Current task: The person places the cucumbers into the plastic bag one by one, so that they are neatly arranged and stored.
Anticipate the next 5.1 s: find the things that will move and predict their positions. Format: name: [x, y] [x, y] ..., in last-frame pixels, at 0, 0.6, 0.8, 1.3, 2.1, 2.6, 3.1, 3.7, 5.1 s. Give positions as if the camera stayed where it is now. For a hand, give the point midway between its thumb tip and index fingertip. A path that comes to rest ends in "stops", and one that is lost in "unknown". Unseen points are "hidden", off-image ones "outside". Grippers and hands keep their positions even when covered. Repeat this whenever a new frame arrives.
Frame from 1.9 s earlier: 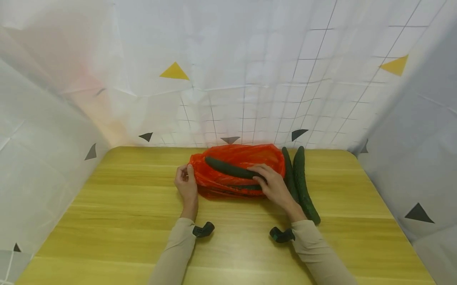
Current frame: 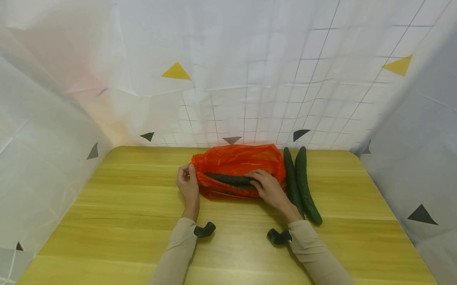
right hand: [252, 179] [253, 180] [253, 181] [253, 181] [261, 177] [274, 169] [287, 164] [307, 161] [309, 173]

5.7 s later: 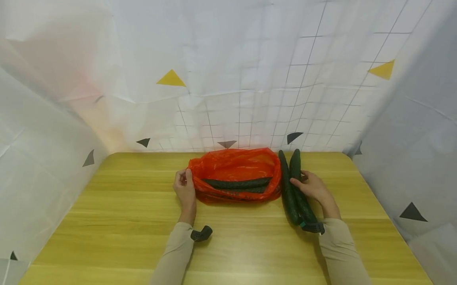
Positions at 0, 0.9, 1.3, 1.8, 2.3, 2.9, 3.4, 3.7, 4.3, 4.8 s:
dark green cucumber: [298, 189] [299, 189] [298, 189] [299, 189] [300, 187] [300, 174] [304, 155] [304, 155] [309, 147] [311, 143]
right hand: [301, 175] [301, 176] [302, 176] [303, 176] [304, 173] [308, 162] [315, 153] [314, 154] [318, 151] [318, 148]

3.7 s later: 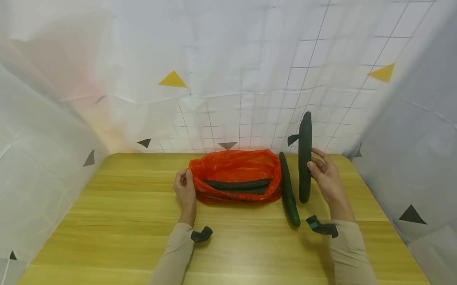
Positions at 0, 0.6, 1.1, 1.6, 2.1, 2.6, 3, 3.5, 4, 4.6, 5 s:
dark green cucumber: [305, 157] [311, 149] [313, 145] [313, 143] [316, 138] [311, 138] [298, 138] [282, 141] [267, 146] [250, 158] [244, 164]
right hand: [315, 156] [318, 152] [319, 150] [319, 148] [318, 147] [308, 148] [294, 150] [283, 153] [273, 156] [260, 163] [254, 167]

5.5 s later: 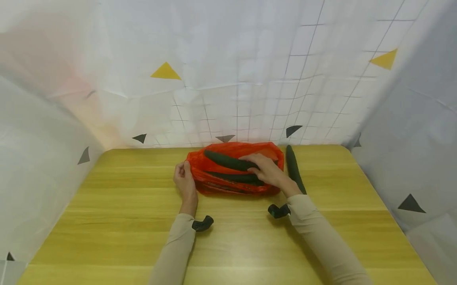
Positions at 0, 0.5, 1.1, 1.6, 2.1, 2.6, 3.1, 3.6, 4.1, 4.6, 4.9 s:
dark green cucumber: [295, 174] [295, 174] [295, 174] [295, 174] [295, 174] [295, 174] [295, 174] [295, 174] [295, 174] [295, 174] [305, 190]
right hand: [249, 165] [248, 168] [248, 168] [248, 168] [248, 169] [253, 167] [262, 164] [280, 165] [299, 164] [302, 171] [303, 177]

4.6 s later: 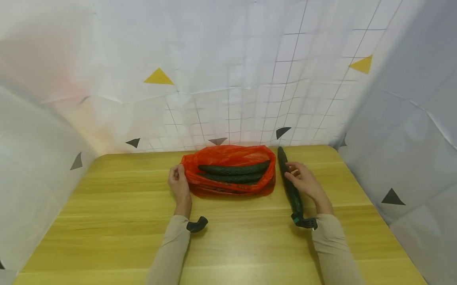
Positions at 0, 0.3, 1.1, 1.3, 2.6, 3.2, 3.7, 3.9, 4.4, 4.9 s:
dark green cucumber: [290, 183] [290, 182] [290, 182] [291, 182] [290, 176] [290, 165] [292, 156] [294, 151] [304, 145] [314, 141]
right hand: [291, 169] [293, 175] [292, 182] [294, 181] [293, 174] [295, 165] [297, 158] [299, 155] [308, 150] [314, 146]

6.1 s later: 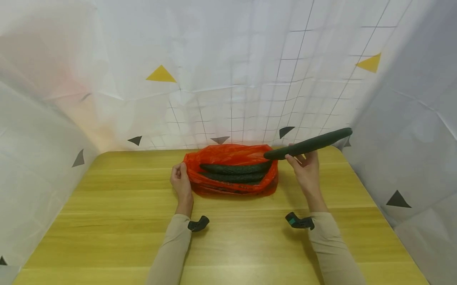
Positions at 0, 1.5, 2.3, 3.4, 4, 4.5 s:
dark green cucumber: [309, 146] [259, 158] [236, 168] [230, 163] [232, 162] [232, 159]
right hand: [298, 149] [267, 159] [255, 163] [248, 160] stops

